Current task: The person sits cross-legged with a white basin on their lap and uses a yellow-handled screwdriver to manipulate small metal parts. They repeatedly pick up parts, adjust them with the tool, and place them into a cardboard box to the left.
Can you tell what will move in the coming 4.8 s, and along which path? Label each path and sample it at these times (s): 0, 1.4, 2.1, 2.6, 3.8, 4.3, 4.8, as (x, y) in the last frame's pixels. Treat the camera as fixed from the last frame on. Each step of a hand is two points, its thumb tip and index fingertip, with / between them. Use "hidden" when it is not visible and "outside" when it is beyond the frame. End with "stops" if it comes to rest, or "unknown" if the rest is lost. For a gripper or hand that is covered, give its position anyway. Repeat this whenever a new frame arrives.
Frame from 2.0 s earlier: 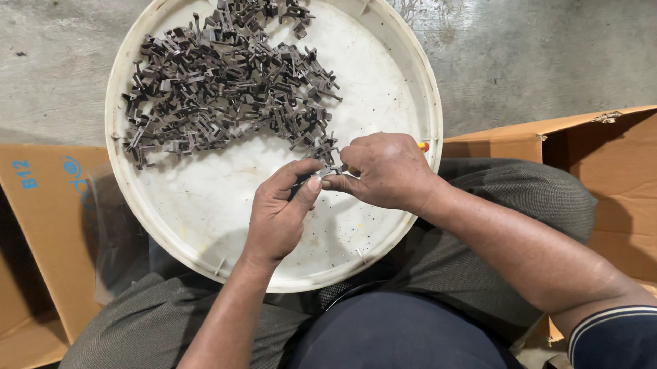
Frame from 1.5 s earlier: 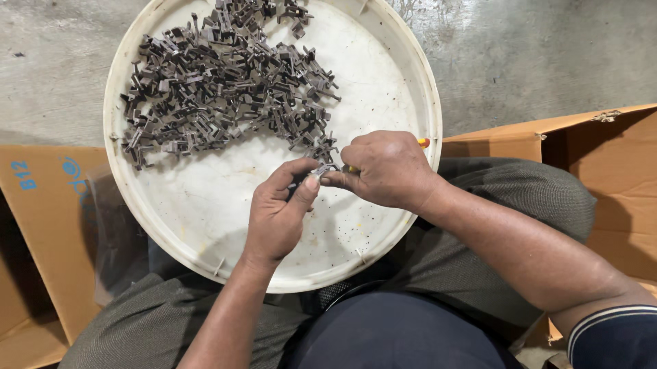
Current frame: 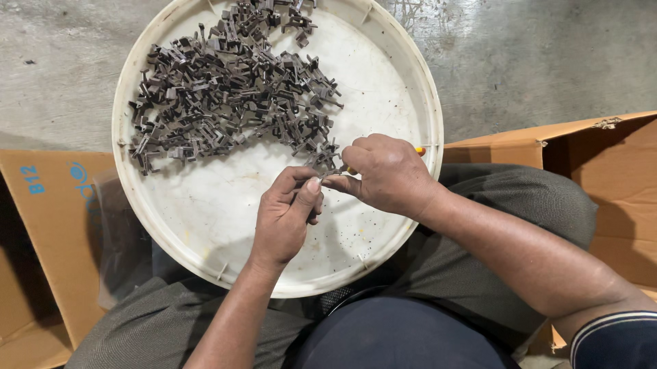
yellow-handled screwdriver: (378, 162) (354, 164) (348, 190) (343, 177) (371, 176) (372, 177) (345, 182)
handful of small metal parts: (320, 180) (318, 179) (315, 201) (312, 193) (316, 197) (316, 198) (317, 190)
left hand: (314, 183)/(321, 181) (306, 177)/(315, 180) (313, 172)/(310, 197) (296, 168)/(305, 193) (304, 171)/(307, 199) (307, 172)/(307, 201) (297, 170)/(308, 189)
right hand: (327, 183)/(362, 172) (326, 184)/(353, 166) (331, 202)/(341, 195) (325, 208)/(339, 177) (327, 204)/(345, 183) (328, 202)/(346, 186) (327, 199)/(345, 191)

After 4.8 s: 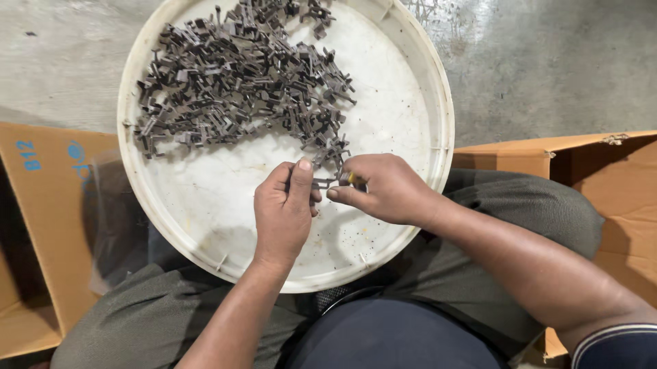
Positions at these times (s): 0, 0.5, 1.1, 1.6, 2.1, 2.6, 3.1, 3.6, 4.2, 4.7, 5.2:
yellow-handled screwdriver: (352, 178) (359, 161) (357, 158) (352, 165) (346, 182) (347, 191) (342, 194) (356, 182) (340, 183) (340, 186) (337, 190)
handful of small metal parts: (323, 184) (325, 179) (327, 178) (327, 186) (321, 189) (325, 197) (324, 197) (326, 203) (308, 188) (311, 192) (312, 195)
left hand: (306, 163)/(315, 183) (312, 166)/(317, 181) (321, 171)/(323, 184) (336, 176)/(331, 166) (315, 167)/(316, 177) (321, 174)/(323, 183) (317, 171)/(321, 181) (327, 179)/(326, 187) (301, 162)/(304, 174) (305, 164)/(307, 177) (307, 165)/(309, 179)
right hand: (333, 194)/(352, 187) (344, 176)/(339, 173) (335, 171)/(333, 167) (338, 177)/(337, 174) (327, 225)/(342, 182) (327, 227)/(356, 194) (329, 226)/(344, 197) (341, 209)/(342, 202) (334, 189)/(318, 174) (335, 196)/(322, 184) (332, 198)/(321, 186)

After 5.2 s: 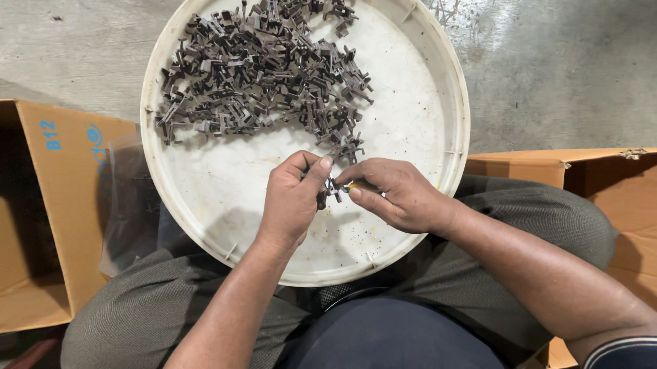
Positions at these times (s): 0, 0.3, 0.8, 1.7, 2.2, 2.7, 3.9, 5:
yellow-handled screwdriver: (356, 187) (355, 187) (355, 187) (369, 171) (362, 185) (358, 186) (408, 131) (377, 169)
handful of small metal parts: (330, 190) (328, 190) (330, 191) (336, 183) (341, 191) (341, 190) (374, 136) (351, 174)
left hand: (327, 160)/(328, 174) (327, 160)/(328, 174) (329, 162)/(329, 174) (324, 163)/(332, 167) (331, 170)/(337, 178) (330, 168)/(335, 177) (363, 157)/(368, 142) (349, 191)/(361, 180)
right hand: (351, 194)/(341, 182) (350, 194)/(339, 182) (352, 195)/(341, 183) (355, 195)/(356, 173) (343, 230)/(367, 191) (339, 226)/(367, 198) (393, 152)/(396, 138) (354, 196)/(377, 176)

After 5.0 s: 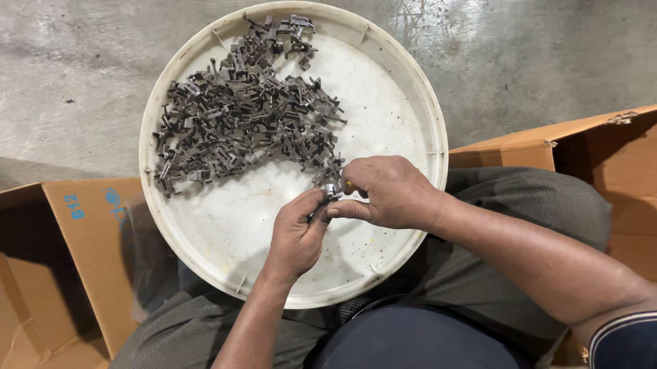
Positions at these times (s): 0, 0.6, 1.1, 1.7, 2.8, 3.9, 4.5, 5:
yellow-handled screwdriver: (349, 184) (380, 180) (355, 180) (352, 179) (372, 95) (330, 155) (346, 155) (351, 162)
handful of small metal parts: (328, 194) (332, 193) (328, 197) (333, 196) (290, 201) (313, 198) (319, 187) (309, 195)
left hand: (330, 210)/(339, 197) (334, 208)/(340, 199) (333, 205)/(338, 200) (331, 206)/(334, 196) (280, 177)/(275, 177) (329, 213)/(318, 208) (331, 195)/(325, 184) (324, 190)/(329, 194)
right hand: (330, 216)/(354, 190) (333, 215)/(350, 196) (341, 204)/(342, 189) (346, 204)/(340, 183) (329, 126)/(327, 116) (318, 172)/(318, 165) (335, 171)/(336, 163) (340, 177)/(350, 170)

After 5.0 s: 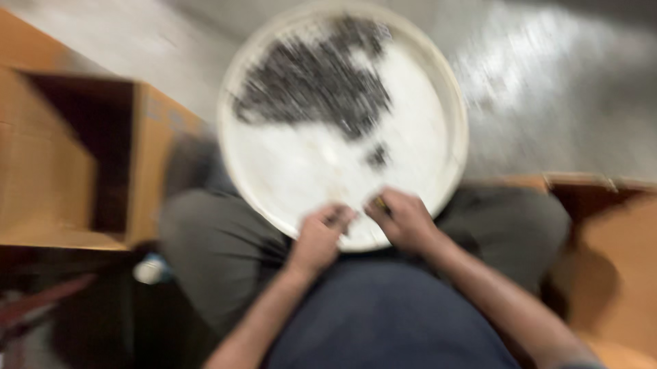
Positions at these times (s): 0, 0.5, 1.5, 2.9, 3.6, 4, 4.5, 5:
yellow-handled screwdriver: (381, 203) (373, 221) (348, 206) (341, 206) (370, 219) (373, 222) (390, 231) (390, 230)
handful of small metal parts: (337, 216) (353, 228) (327, 210) (328, 209) (327, 217) (339, 220) stops
left hand: (351, 217)/(352, 222) (348, 222)/(350, 231) (321, 200)/(321, 219) (321, 201)/(319, 218) (333, 221)/(333, 209) (338, 221)/(340, 213) (346, 229)/(343, 218) (346, 229)/(342, 218)
right hand: (369, 211)/(377, 209) (356, 236)/(373, 222) (346, 211)/(347, 201) (339, 211)/(345, 209) (361, 226)/(361, 214) (350, 238)/(365, 222) (348, 234)/(371, 231) (347, 231)/(372, 233)

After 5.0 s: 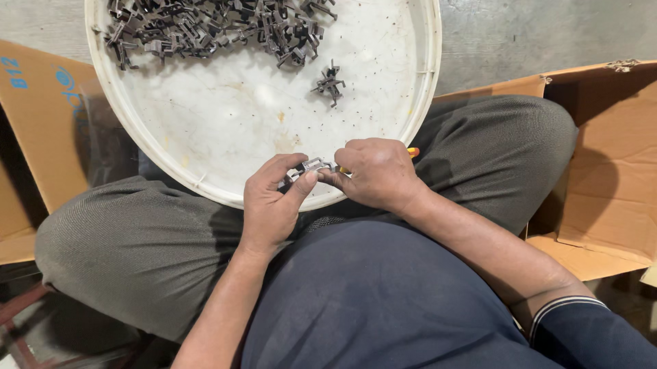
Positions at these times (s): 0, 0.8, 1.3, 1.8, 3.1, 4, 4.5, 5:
yellow-handled screwdriver: (372, 162) (371, 157) (368, 160) (369, 157) (403, 171) (341, 148) (339, 160) (334, 161)
handful of small metal parts: (308, 169) (307, 176) (306, 178) (305, 178) (312, 179) (312, 177) (314, 184) (313, 186)
left hand: (314, 176)/(308, 161) (318, 174)/(314, 172) (318, 176)/(314, 174) (316, 178)/(313, 176) (309, 162)/(306, 169) (302, 161)/(313, 177) stops
right hand: (319, 176)/(350, 170) (323, 174)/(350, 164) (322, 176)/(350, 166) (322, 174)/(349, 163) (332, 190)/(339, 184) (325, 160)/(322, 161) (325, 171)/(329, 178) (322, 171)/(326, 178)

